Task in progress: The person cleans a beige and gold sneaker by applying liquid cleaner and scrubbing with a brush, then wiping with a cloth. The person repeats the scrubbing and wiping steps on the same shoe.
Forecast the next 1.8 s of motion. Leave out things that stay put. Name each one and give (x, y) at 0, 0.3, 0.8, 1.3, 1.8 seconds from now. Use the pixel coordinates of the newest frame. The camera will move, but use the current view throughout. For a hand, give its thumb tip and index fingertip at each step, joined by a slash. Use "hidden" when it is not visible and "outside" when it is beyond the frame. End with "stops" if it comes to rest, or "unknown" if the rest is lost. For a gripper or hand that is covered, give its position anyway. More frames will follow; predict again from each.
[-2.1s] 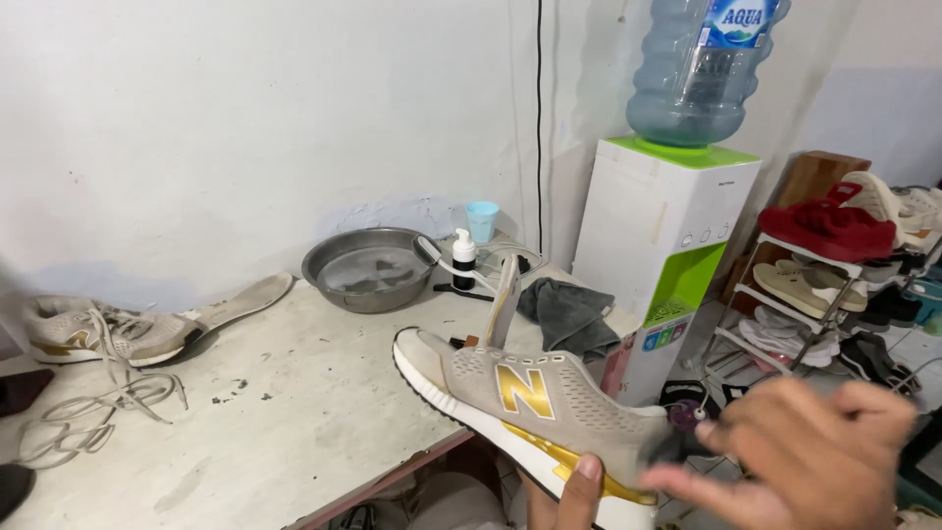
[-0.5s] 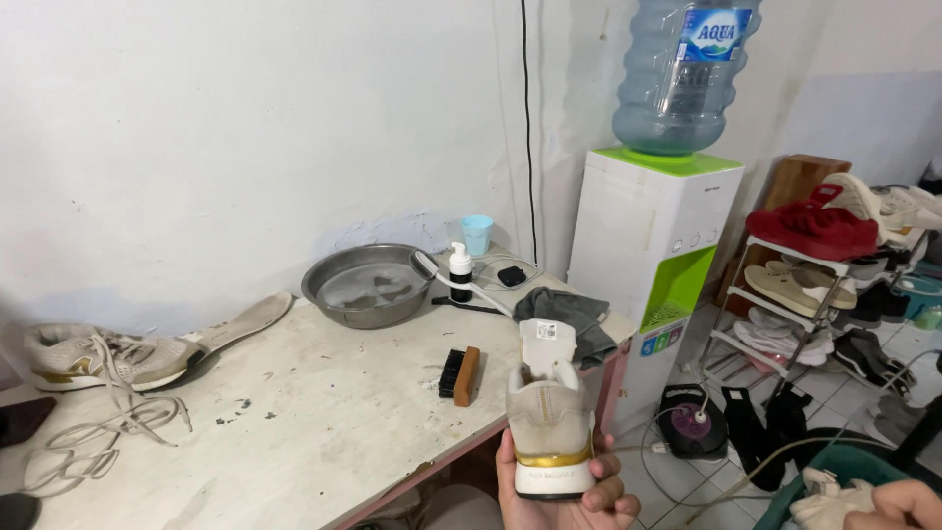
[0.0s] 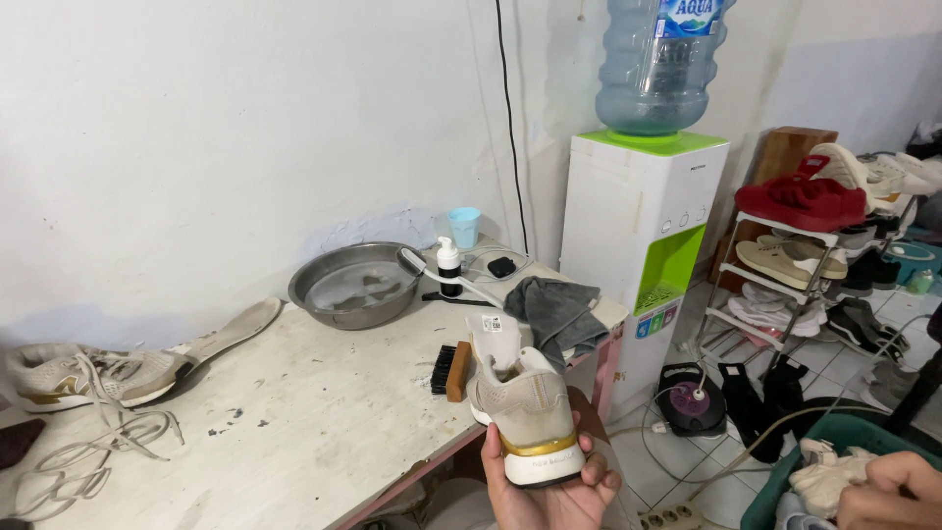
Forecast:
beige and gold unlaced sneaker: (524, 403) (517, 406) (527, 401) (519, 403) (498, 405)
left hand: (491, 425)/(578, 416) (487, 431)/(565, 402) (505, 420)/(576, 418) (495, 425)/(570, 405) (469, 430)/(557, 401)

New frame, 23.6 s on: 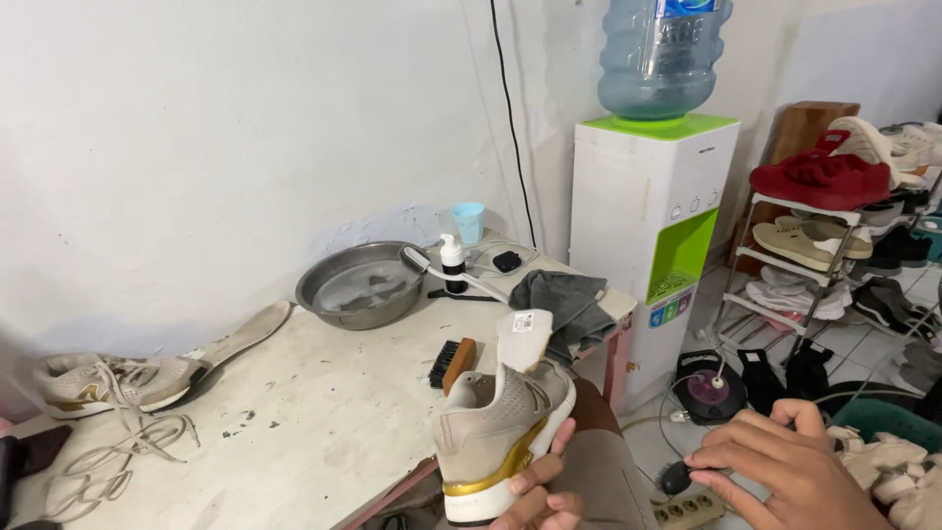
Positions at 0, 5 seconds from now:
left hand: (446, 429)/(572, 426) (445, 443)/(542, 413)

